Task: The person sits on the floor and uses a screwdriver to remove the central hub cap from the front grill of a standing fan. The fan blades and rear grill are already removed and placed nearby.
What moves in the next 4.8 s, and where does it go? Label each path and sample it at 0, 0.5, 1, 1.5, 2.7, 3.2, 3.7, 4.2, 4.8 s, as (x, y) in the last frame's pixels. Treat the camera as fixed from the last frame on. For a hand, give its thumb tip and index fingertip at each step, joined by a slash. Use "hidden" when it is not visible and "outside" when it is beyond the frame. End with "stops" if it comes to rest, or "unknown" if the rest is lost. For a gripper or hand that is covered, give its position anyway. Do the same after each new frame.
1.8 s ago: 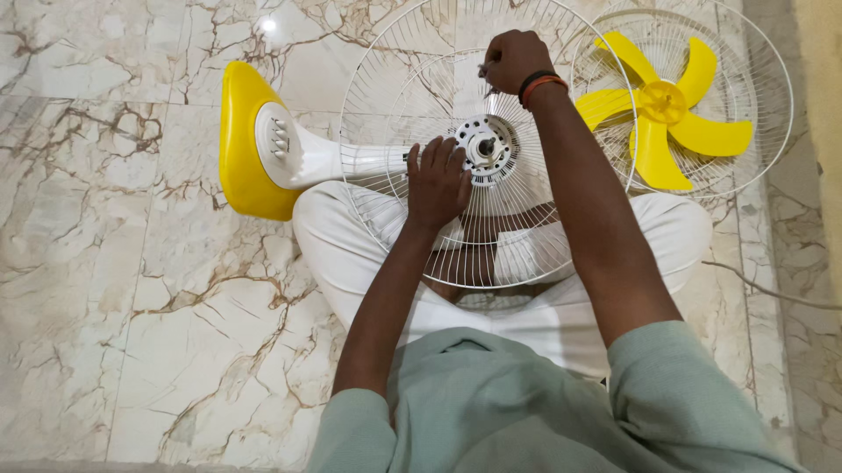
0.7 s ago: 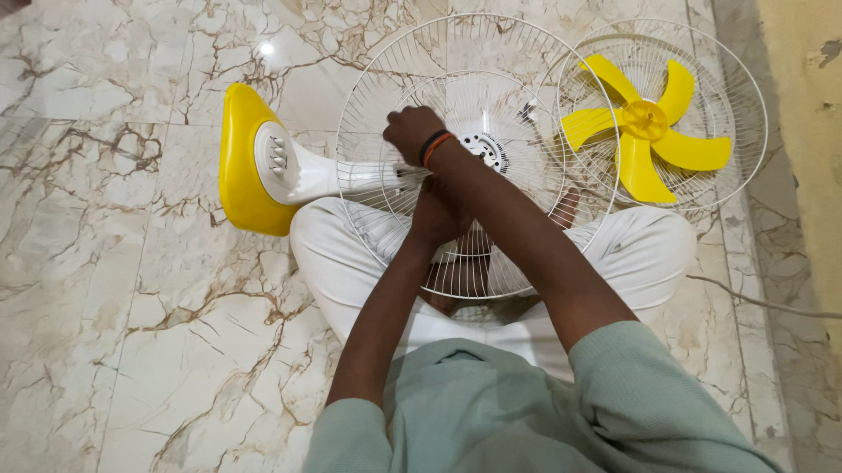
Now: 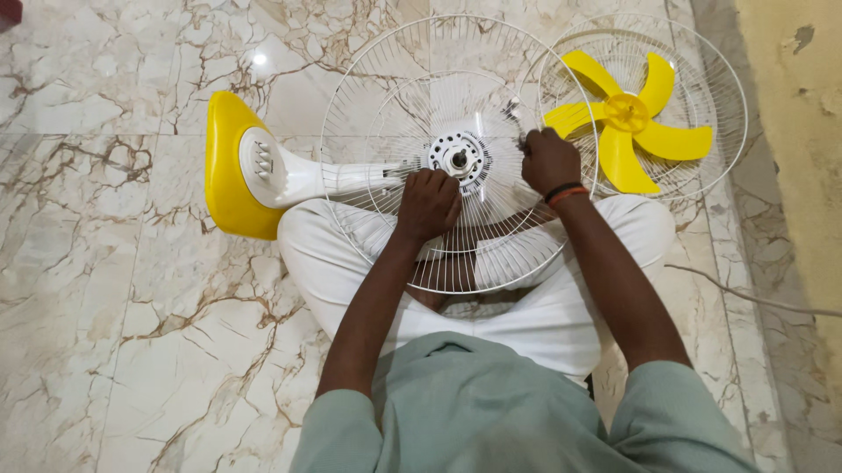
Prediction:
small dark cleaning rag: (522, 142) (518, 172) (516, 185) (517, 183) (500, 141) (490, 150) (477, 156) hidden hidden
left hand: (460, 196)/(453, 188) (458, 197)/(454, 187) (460, 202)/(454, 191) (356, 143)/(324, 118) (333, 175)/(315, 139) (336, 172)/(317, 145) stops
right hand: (529, 153)/(530, 149) (525, 185)/(528, 178) (522, 191)/(525, 187) (523, 188)/(523, 183) (505, 142)/(504, 139) (497, 152)/(494, 148) (483, 164)/(485, 160) (479, 182)/(483, 177) (478, 200)/(477, 192)

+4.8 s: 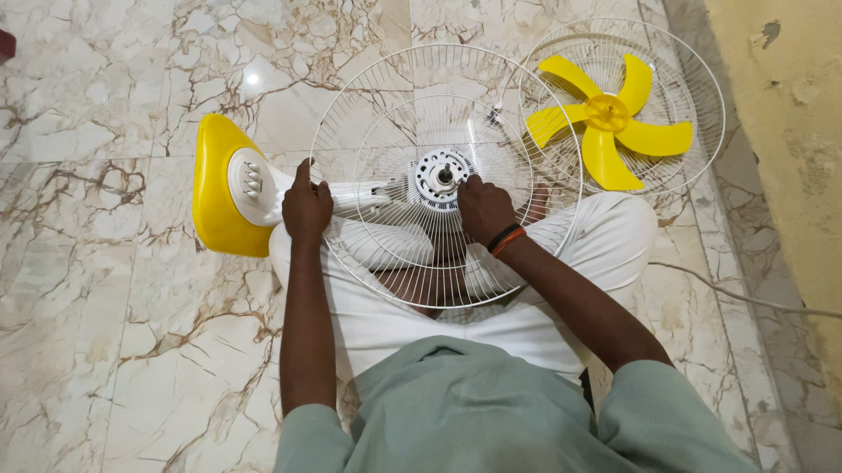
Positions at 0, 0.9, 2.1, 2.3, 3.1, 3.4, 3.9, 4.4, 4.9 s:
small dark cleaning rag: hidden (499, 146) (464, 179) (499, 148) (469, 172) (467, 177) (469, 183) (495, 119) (489, 142)
right hand: (470, 205)/(468, 198) (508, 145)/(498, 142) (471, 180)/(469, 176) (505, 157)/(501, 148) (476, 177)/(474, 172) (476, 179)/(476, 178) (476, 185)/(477, 183) (509, 127)/(508, 110) (496, 138)/(493, 135)

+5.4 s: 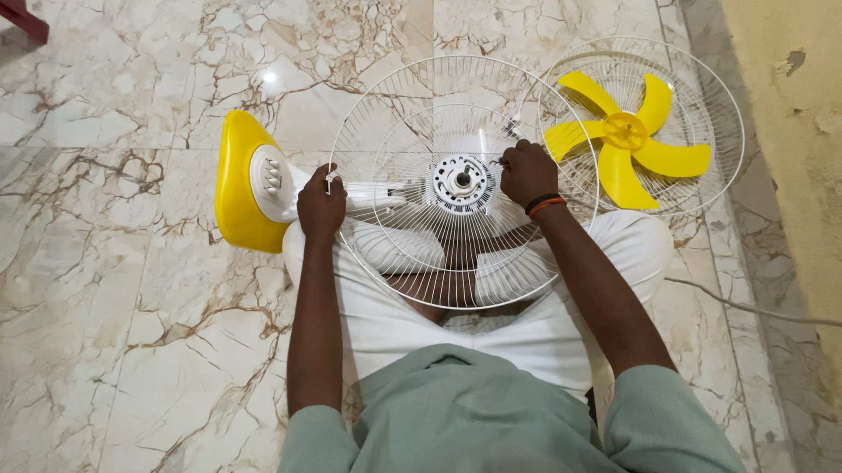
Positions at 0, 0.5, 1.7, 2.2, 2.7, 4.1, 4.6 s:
small dark cleaning rag: (501, 162) (498, 164) (496, 208) (502, 187) (505, 193) (521, 177) (520, 174)
left hand: (338, 177)/(335, 165) (338, 178)/(334, 165) (338, 184)/(335, 178) (338, 184)/(336, 179) (341, 184)/(337, 178) (340, 185)/(332, 197) (338, 184)/(343, 190)
right hand: (506, 166)/(505, 164) (509, 174)/(507, 172) (509, 221)/(499, 216) (511, 198)/(509, 197) (515, 197)/(509, 196) (528, 180)/(523, 181) (529, 178)/(524, 172)

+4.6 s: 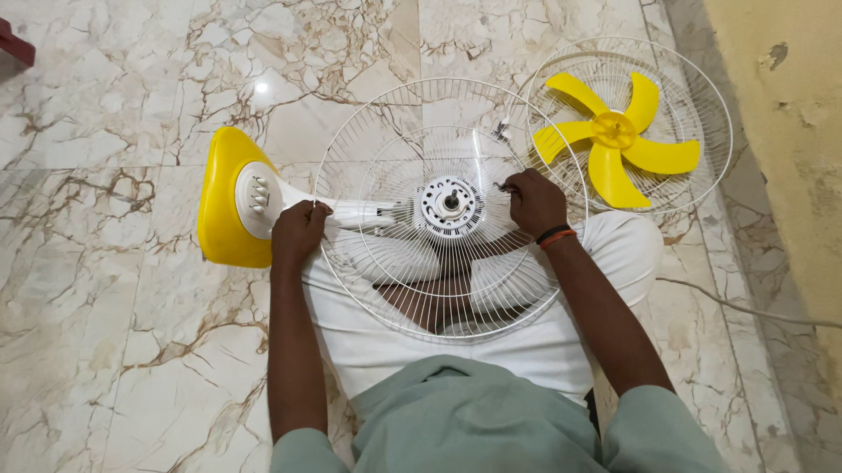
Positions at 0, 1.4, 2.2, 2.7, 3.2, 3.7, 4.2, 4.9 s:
small dark cleaning rag: (505, 188) (492, 178) (491, 178) (490, 177) (511, 174) (502, 173) stops
left hand: (320, 205)/(327, 211) (322, 210)/(323, 212) (439, 199)/(413, 162) (447, 213)/(425, 175) stops
right hand: (514, 191)/(509, 186) (500, 178)/(498, 176) (500, 184)/(497, 181) (503, 189)/(491, 182) (524, 189)/(512, 184) (511, 186)/(502, 183) stops

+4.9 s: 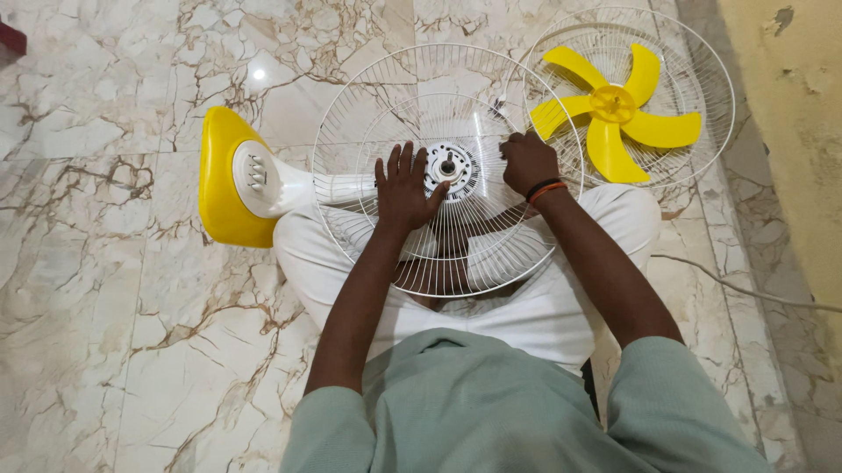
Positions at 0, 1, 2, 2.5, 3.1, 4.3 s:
small dark cleaning rag: (504, 151) (501, 151) (500, 141) (499, 142) (508, 134) (502, 136)
right hand: (514, 161)/(503, 156) (513, 162)/(499, 157) (505, 146)/(501, 140) (507, 150)/(498, 149) (511, 140)/(511, 131) (502, 143)/(503, 139)

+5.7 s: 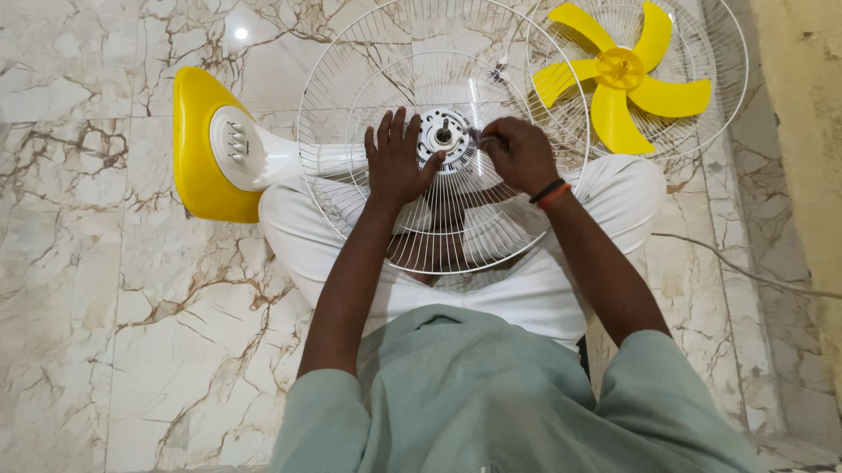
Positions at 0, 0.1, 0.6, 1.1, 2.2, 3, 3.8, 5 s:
small dark cleaning rag: (479, 137) (478, 106) (464, 145) (443, 165) (415, 132) hidden (418, 129) (413, 172)
left hand: (442, 154)/(415, 117) (442, 154)/(416, 118) (443, 153)/(416, 117) (440, 155)/(419, 123) (409, 134)/(405, 131) (411, 121)/(410, 116) (412, 134)/(413, 130) (416, 182)/(416, 175)
right hand: (485, 143)/(487, 140) (487, 113)/(486, 109) (476, 166)/(468, 161) (452, 182)/(448, 173) (462, 170)/(464, 150) (462, 175)/(463, 158) stops

